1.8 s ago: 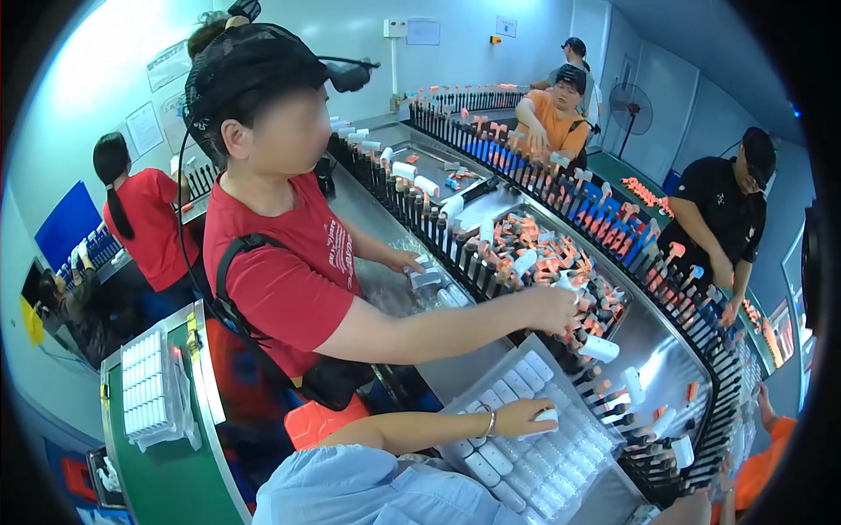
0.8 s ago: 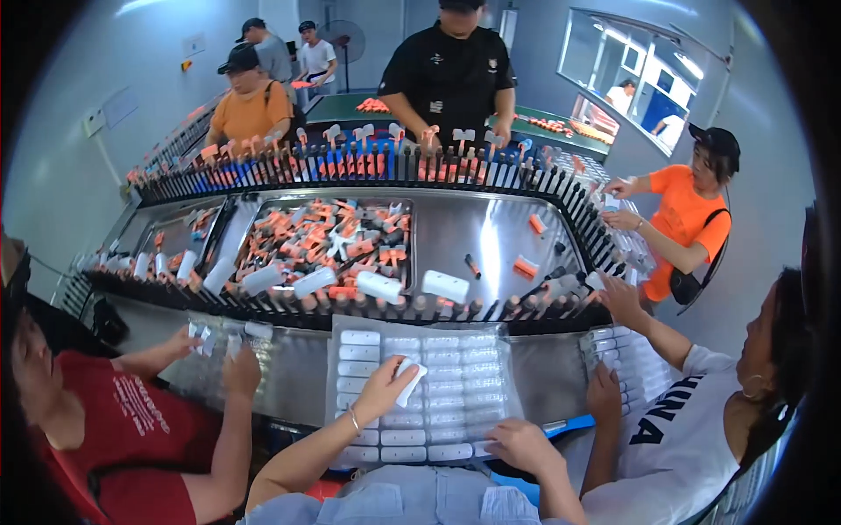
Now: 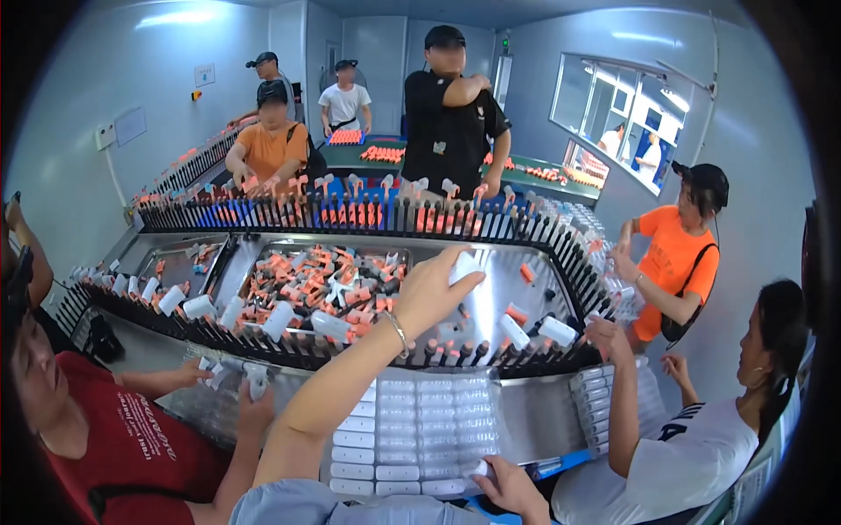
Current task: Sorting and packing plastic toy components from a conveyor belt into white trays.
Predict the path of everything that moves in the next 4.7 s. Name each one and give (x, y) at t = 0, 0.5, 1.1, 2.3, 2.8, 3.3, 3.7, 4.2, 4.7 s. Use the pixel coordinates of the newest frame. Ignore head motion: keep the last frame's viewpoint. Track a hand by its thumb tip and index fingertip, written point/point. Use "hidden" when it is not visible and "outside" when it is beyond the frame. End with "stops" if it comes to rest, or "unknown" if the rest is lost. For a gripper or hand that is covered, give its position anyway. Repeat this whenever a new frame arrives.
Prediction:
white plastic shell: (464, 268) (400, 319) (319, 318) hidden hidden hidden hidden hidden hidden
white plastic shell: (480, 470) (467, 457) (487, 420) (483, 415) (564, 341) (483, 329) (234, 317) stops
white plastic shell: hidden hidden hidden (416, 412) (419, 415) (403, 400) (401, 402) (408, 404) (410, 405)
white plastic shell: hidden hidden hidden hidden hidden (406, 480) (396, 466) (507, 333) (436, 316)
left hand: (477, 277)/(459, 242) (406, 327)/(394, 314) (440, 471)/(438, 462) (423, 409)/(419, 401) (429, 417)/(421, 402) (403, 385)/(407, 388) (402, 386)/(405, 390) (408, 389)/(411, 391) (412, 390)/(415, 390)
right hand: (476, 478)/(486, 461) (465, 467)/(469, 448) (480, 421)/(481, 408) (462, 423)/(466, 414) (551, 343)/(565, 324) (490, 344)/(500, 315) (403, 473)/(411, 467) (511, 343)/(519, 335) (438, 329)/(449, 301)

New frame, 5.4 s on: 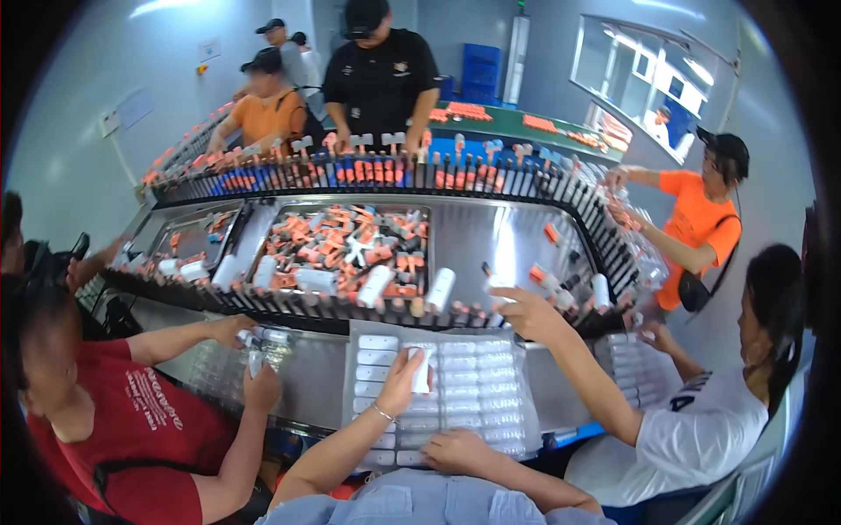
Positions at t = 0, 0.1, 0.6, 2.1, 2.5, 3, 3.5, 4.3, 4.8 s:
white plastic shell: (420, 370) (421, 369) (426, 372) (404, 391) (405, 388) (448, 379) (455, 379) hidden hidden
white plastic shell: (413, 458) (413, 458) (490, 378) (370, 340) (452, 345) (497, 364) (534, 279) hidden hidden
left hand: (419, 352)/(425, 358) (419, 351)/(423, 358) (431, 358)/(431, 357) (412, 381)/(411, 371) (412, 378)/(411, 371) (458, 374)/(452, 364) (464, 375)/(457, 363) (482, 377)/(469, 365) (487, 383)/(482, 375)
right hand: (427, 459)/(434, 452) (420, 464)/(427, 455) (496, 393)/(495, 367) (376, 343)/(378, 335) (456, 342)/(456, 332) (491, 366)/(494, 357) (526, 284)/(539, 273) (420, 288)/(418, 259) (401, 331)/(400, 318)

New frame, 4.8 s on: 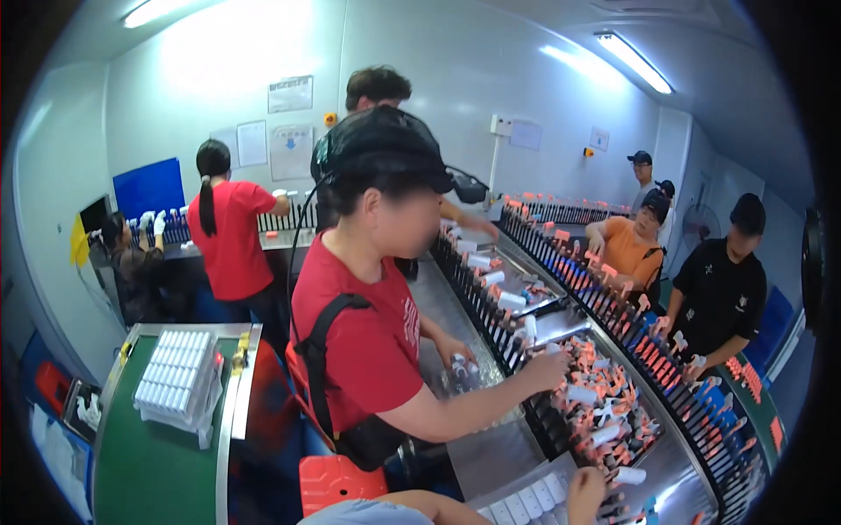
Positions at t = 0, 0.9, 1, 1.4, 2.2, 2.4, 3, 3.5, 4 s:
white plastic shell: hidden (581, 523) (603, 502) outside (636, 481) (624, 466) (541, 505) (567, 491) (566, 522)
left hand: outside outside/(583, 518) (603, 512)/(609, 496) outside/(652, 523) (632, 489)/(629, 477) (610, 484)/(619, 459) (529, 512)/(538, 501) (561, 501)/(565, 490) outside/(571, 521)
right hand: (574, 479)/(582, 471) outside outside outside outside outside outside outside outside

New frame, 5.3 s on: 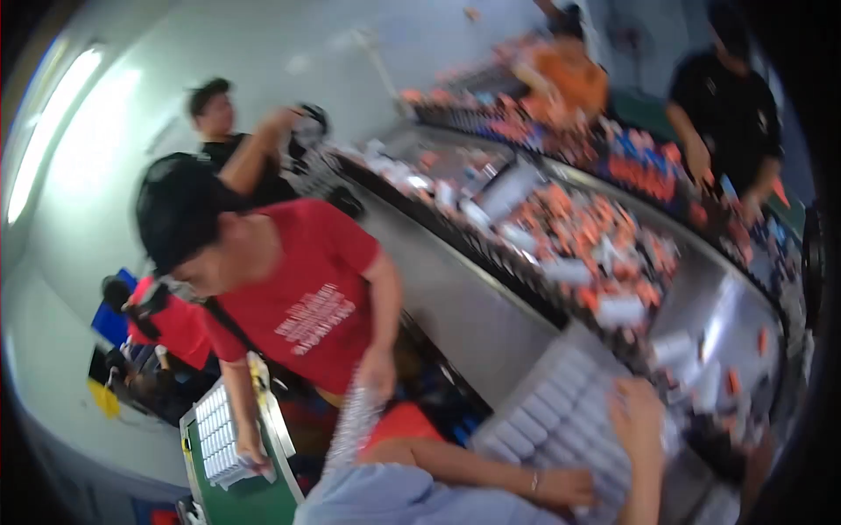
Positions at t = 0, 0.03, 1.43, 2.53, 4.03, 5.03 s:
white plastic shell: hidden hidden (608, 312) (552, 268) hidden hidden
white plastic shell: hidden hidden (640, 427) (680, 360) hidden hidden
white plastic shell: hidden hidden (552, 408) (559, 413) (606, 374) (678, 345)
white plastic shell: hidden hidden (552, 425) (552, 425) (566, 404) (647, 445)
left hand: (572, 512)/(593, 502) (569, 512)/(590, 504) (600, 315)/(624, 301) (559, 404)/(564, 396) (612, 368)/(616, 356) (674, 352)/(679, 332)
right hand: (634, 409)/(645, 393) (606, 407)/(617, 392) (652, 426)/(643, 424) (678, 371)/(683, 352) (558, 417)/(567, 406) (637, 447)/(638, 443)

